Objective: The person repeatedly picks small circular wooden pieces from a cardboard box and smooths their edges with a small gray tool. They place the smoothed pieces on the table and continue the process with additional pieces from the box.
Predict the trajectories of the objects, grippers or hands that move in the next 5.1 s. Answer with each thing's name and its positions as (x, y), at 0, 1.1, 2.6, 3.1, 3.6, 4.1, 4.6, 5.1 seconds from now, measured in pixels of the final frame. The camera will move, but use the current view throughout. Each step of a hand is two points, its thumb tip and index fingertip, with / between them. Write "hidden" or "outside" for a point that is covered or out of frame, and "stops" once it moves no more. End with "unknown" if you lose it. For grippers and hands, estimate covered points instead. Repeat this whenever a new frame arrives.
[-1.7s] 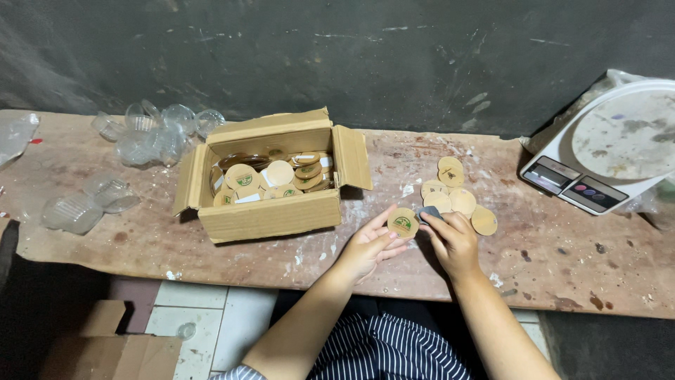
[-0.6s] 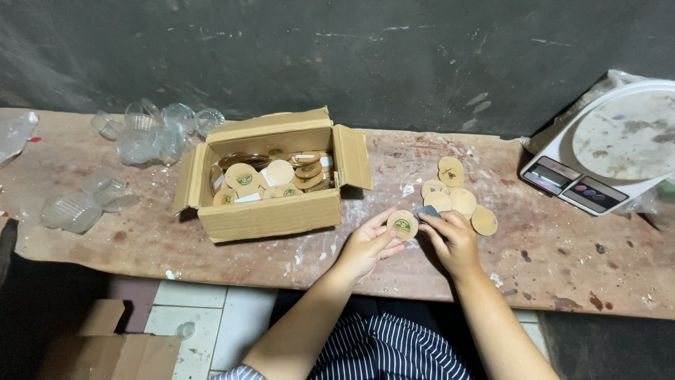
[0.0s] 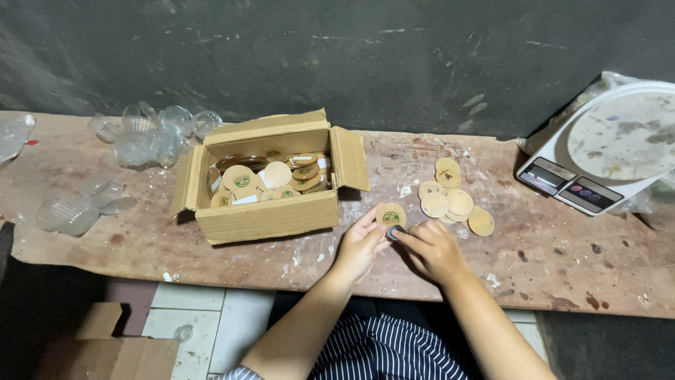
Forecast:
small gray sanding tool: (395, 232) (406, 225) (407, 225) (421, 211) (416, 216) (421, 211) (410, 221) (427, 213)
right hand: (405, 243)/(394, 234) (416, 235)/(405, 227) (416, 234)/(404, 228) (427, 221)/(418, 215) (420, 225)/(411, 220) (423, 219)/(416, 215) (420, 228)/(407, 224) (428, 222)/(420, 217)

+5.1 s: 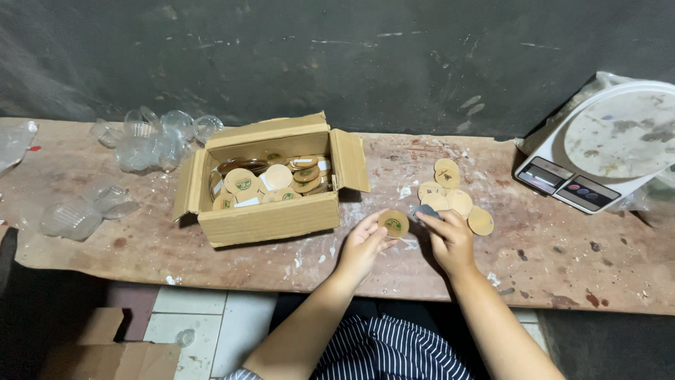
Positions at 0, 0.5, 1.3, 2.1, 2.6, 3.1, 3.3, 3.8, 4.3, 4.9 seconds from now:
round wooden disc with green logo: (393, 224) (394, 227) (393, 229) (395, 232) (396, 231) (391, 228) (403, 239) (377, 225) (387, 232) (387, 228)
small gray sanding tool: (425, 212) (416, 213) (415, 226) (416, 220) (417, 219) (412, 223) (406, 217) (414, 220) (409, 220) (404, 227)
left hand: (386, 229)/(386, 208) (396, 236)/(387, 208) (394, 237)/(384, 207) (396, 240)/(390, 211) (395, 237)/(390, 216) (390, 232)/(383, 217) (401, 244)/(397, 222) (380, 220)/(372, 206) (390, 226)/(381, 215) (382, 218)/(385, 209)
right hand: (427, 221)/(419, 216) (424, 224)/(412, 219) (424, 230)/(411, 227) (424, 227)/(411, 223) (423, 227)/(412, 223) (420, 229)/(409, 226) (416, 227)/(407, 222) (421, 228)/(412, 223) (419, 230)/(406, 223) (417, 232)/(403, 228)

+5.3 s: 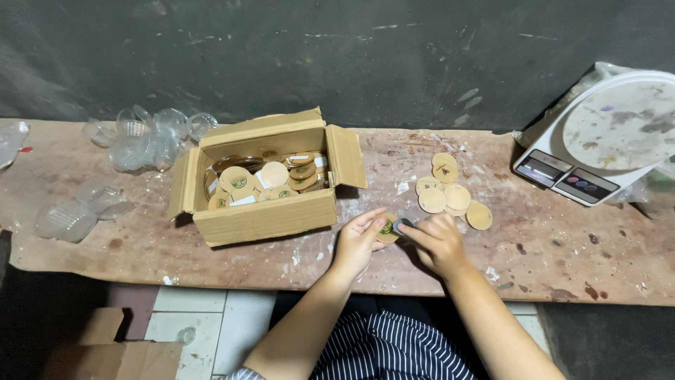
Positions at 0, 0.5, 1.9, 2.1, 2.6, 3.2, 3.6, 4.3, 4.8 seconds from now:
small gray sanding tool: (402, 226) (414, 213) (414, 216) (419, 214) (425, 211) (408, 220) (421, 211) (415, 219) (415, 211)
left hand: (382, 219)/(383, 207) (392, 229)/(387, 208) (391, 234)/(387, 207) (392, 233)/(388, 208) (397, 240)/(395, 215) (394, 233)/(392, 210) (391, 229)/(387, 206) (392, 232)/(389, 209) (396, 236)/(395, 213)
right hand: (414, 234)/(402, 229) (420, 223)/(412, 218) (423, 227)/(410, 221) (429, 224)/(417, 218) (432, 218)/(420, 214) (421, 222)/(407, 220) (427, 219)/(416, 215) (425, 224)/(412, 220) (421, 218)/(412, 214)

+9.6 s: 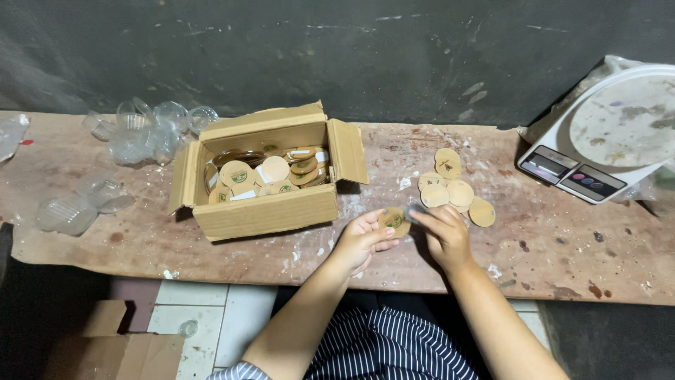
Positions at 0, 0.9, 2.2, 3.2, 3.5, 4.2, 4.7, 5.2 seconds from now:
round wooden disc with green logo: (394, 222) (396, 222) (396, 226) (383, 223) (380, 223) (381, 225) (383, 223) (388, 223)
small gray sanding tool: (412, 212) (424, 204) (427, 203) (410, 221) (410, 215) (406, 213) (407, 212) (410, 207)
left hand: (394, 229)/(394, 210) (396, 231)/(394, 209) (398, 234)/(397, 210) (386, 216)/(386, 212) (385, 216)/(384, 209) (389, 218)/(388, 215) (390, 217)/(387, 213) (394, 220)/(385, 202)

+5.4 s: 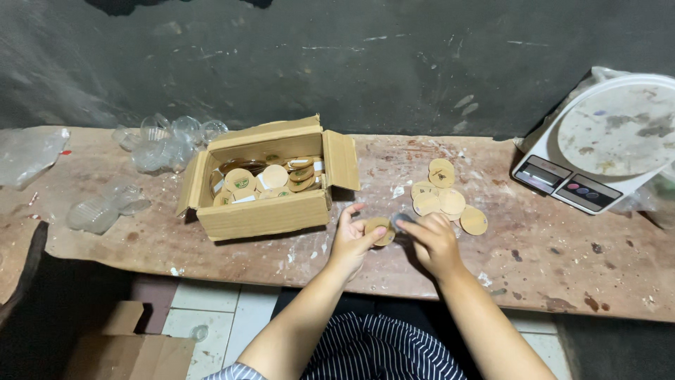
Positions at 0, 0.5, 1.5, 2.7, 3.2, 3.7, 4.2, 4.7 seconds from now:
round wooden disc with green logo: (380, 231) (386, 238) (392, 242) (390, 239) (390, 238) (386, 234) (418, 205) (418, 206)
small gray sanding tool: (401, 222) (396, 224) (403, 214) (404, 216) (401, 217) (403, 214) (441, 199) (430, 198)
left hand: (384, 229)/(363, 206) (390, 238)/(366, 206) (398, 245)/(378, 218) (397, 241)/(378, 215) (394, 242)/(377, 215) (389, 237)/(373, 216) (388, 237)/(373, 214) (388, 238)/(380, 220)
right hand: (411, 227)/(398, 223) (405, 230)/(395, 228) (410, 222)/(401, 220) (414, 224)/(403, 224) (408, 224)/(400, 222) (401, 227)/(397, 217) (434, 207)/(436, 201) (422, 210)/(425, 199)

